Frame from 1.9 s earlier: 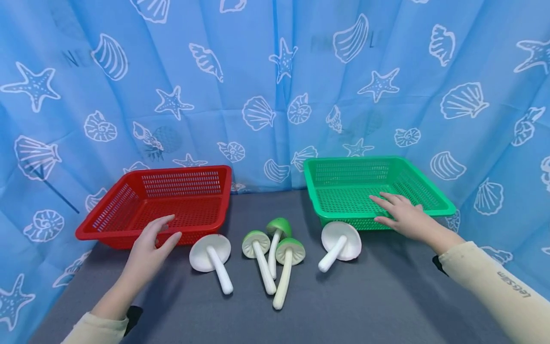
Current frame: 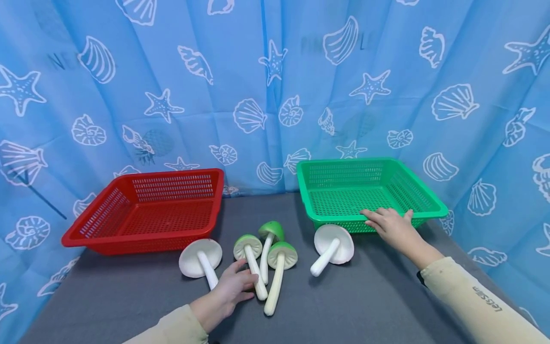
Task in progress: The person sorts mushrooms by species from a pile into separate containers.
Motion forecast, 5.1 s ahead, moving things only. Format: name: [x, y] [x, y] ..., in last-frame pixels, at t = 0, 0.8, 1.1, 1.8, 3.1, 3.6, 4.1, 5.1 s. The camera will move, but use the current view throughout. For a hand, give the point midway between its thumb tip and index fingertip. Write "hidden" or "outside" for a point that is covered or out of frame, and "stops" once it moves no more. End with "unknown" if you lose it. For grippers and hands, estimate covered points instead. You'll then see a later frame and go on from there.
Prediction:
green-capped mushroom: [252, 262] [248, 251] [255, 240] [289, 213] [328, 185] [323, 184] [385, 209] [385, 209]
left hand: [257, 268] [255, 257] [262, 245] [295, 219] [335, 189] [331, 191] [316, 189] [263, 233]

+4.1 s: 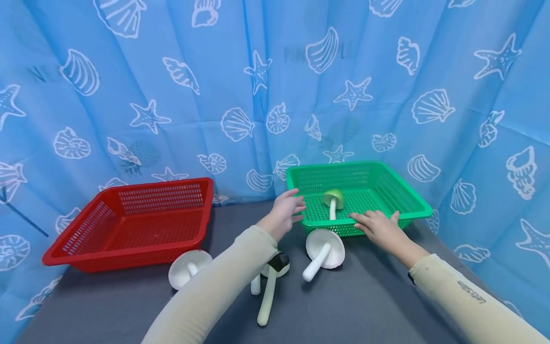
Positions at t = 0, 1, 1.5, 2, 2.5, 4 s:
green-capped mushroom: [255, 283] [255, 283] [255, 283] [255, 283] [254, 253] [285, 197]
left hand: [304, 194] [254, 240] [251, 259] [254, 265] [259, 262] [291, 203]

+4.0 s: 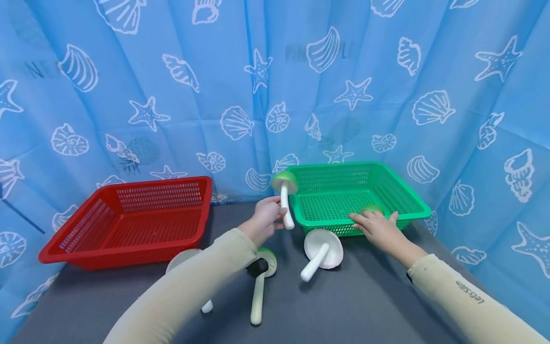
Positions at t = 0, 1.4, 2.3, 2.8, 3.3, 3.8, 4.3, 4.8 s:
green-capped mushroom: [284, 196] [320, 196] [330, 196] stops
left hand: [290, 203] [313, 188] [281, 202] [274, 211] [269, 222] [263, 242] [258, 262] [258, 273]

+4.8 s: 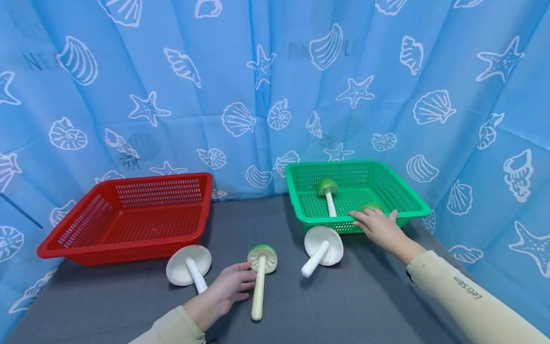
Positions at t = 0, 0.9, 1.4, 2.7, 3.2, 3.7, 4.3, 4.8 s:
green-capped mushroom with cream stem: [260, 276] [269, 268] [280, 239] [303, 194] [305, 188] [306, 195] stops
left hand: [259, 270] [273, 267] [283, 239] [307, 194] [310, 187] [304, 189] [269, 193] [218, 205]

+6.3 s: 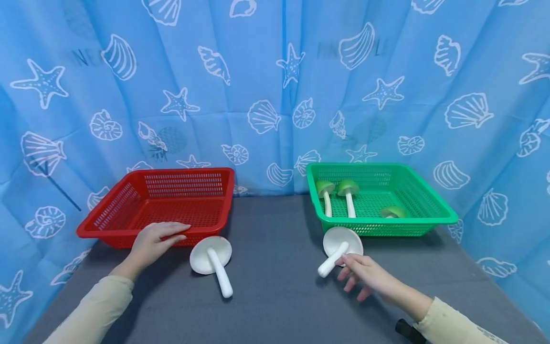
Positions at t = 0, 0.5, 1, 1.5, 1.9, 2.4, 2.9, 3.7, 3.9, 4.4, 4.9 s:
red-capped mushroom: [339, 250] [339, 250] [339, 255] [325, 262] [311, 252] [291, 234] [269, 214] [235, 190] [227, 185] [212, 189] [164, 204]
right hand: [344, 261] [345, 259] [339, 259] [331, 261] [315, 251] [295, 233] [274, 214] [239, 188] [231, 185] [219, 185] [237, 206]

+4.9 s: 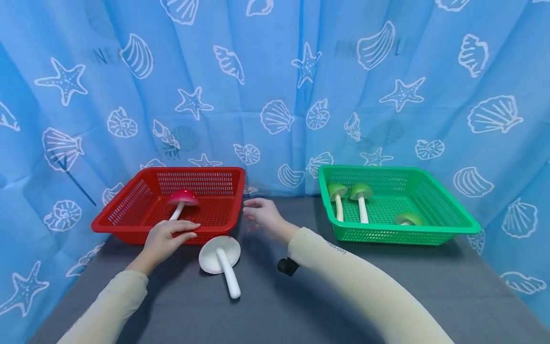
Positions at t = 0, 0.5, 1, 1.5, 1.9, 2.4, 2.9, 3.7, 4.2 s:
red-capped mushroom: [223, 262] [223, 262] [223, 262] [225, 264] [235, 269] [253, 254] [261, 230] [238, 192] [225, 187]
right hand: [248, 206] [253, 243] [238, 264] [232, 272] [243, 275] [262, 261] [269, 236] [245, 196] [229, 190]

